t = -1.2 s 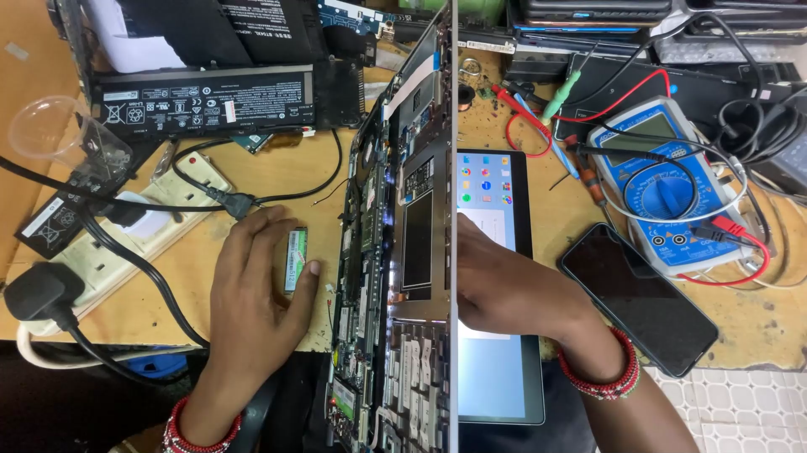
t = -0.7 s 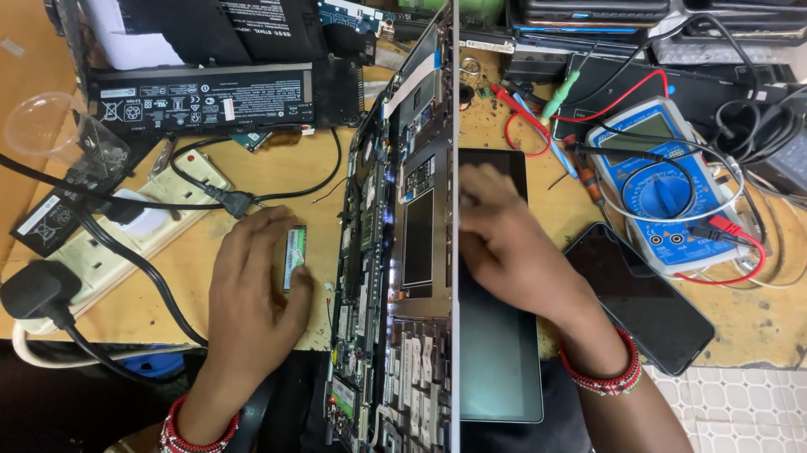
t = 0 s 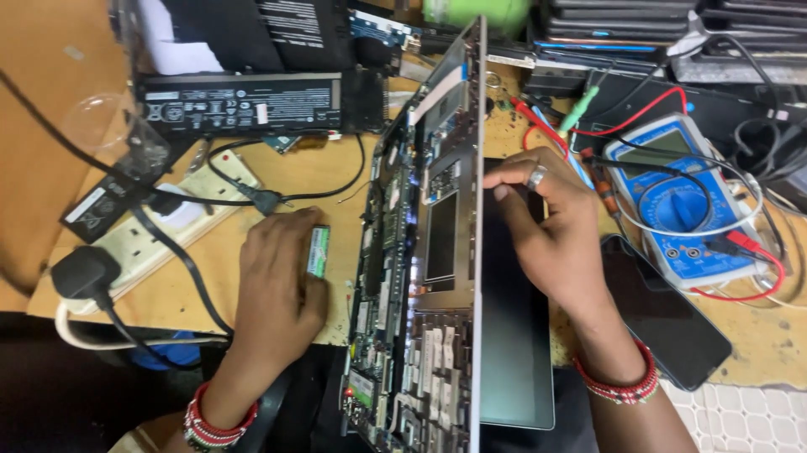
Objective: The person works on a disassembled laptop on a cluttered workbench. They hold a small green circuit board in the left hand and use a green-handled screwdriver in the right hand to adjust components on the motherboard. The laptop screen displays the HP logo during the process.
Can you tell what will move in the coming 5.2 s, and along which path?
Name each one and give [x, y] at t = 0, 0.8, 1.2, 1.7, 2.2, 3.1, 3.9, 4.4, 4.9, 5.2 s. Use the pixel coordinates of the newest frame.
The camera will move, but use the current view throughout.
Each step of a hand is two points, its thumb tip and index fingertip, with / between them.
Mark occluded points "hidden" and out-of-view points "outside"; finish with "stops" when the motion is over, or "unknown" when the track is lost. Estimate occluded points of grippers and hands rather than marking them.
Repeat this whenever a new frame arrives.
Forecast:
small green circuit board: [318, 252] [317, 259] [317, 263] stops
left hand: [303, 277]/[322, 218] [313, 288]/[324, 214] [315, 293]/[325, 217] [333, 262]/[326, 215] [345, 265]/[338, 227] [347, 268]/[337, 233] [309, 289]/[323, 233] [312, 298]/[322, 227] [315, 294]/[330, 233] [313, 288]/[331, 235]
right hand: [500, 187]/[483, 186] [494, 188]/[482, 184] [495, 186]/[481, 186] [529, 165]/[517, 159] [669, 165]/[716, 151] [627, 157]/[648, 146] [594, 151]/[592, 159] [590, 156]/[588, 161] stops

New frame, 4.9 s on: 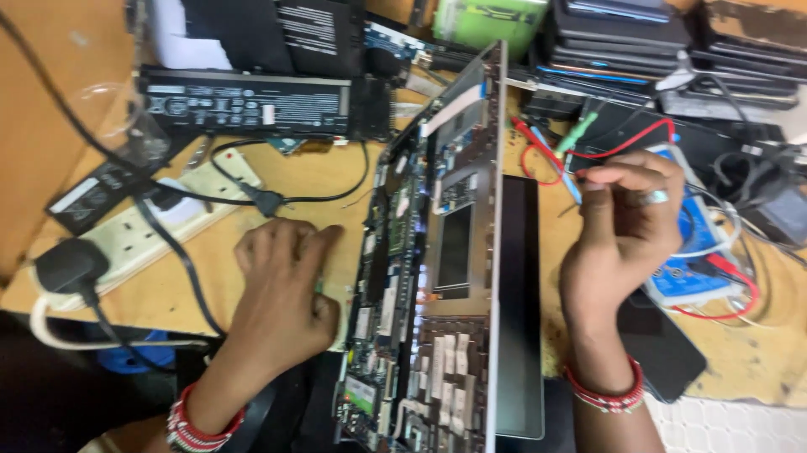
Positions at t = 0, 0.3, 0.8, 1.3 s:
left hand: [316, 297]/[335, 236] [315, 291]/[336, 238] [344, 273]/[340, 242] [348, 276]/[340, 240]
right hand: [599, 170]/[593, 179] [595, 171]/[590, 176] [593, 175]/[591, 176] [602, 175]/[619, 161]

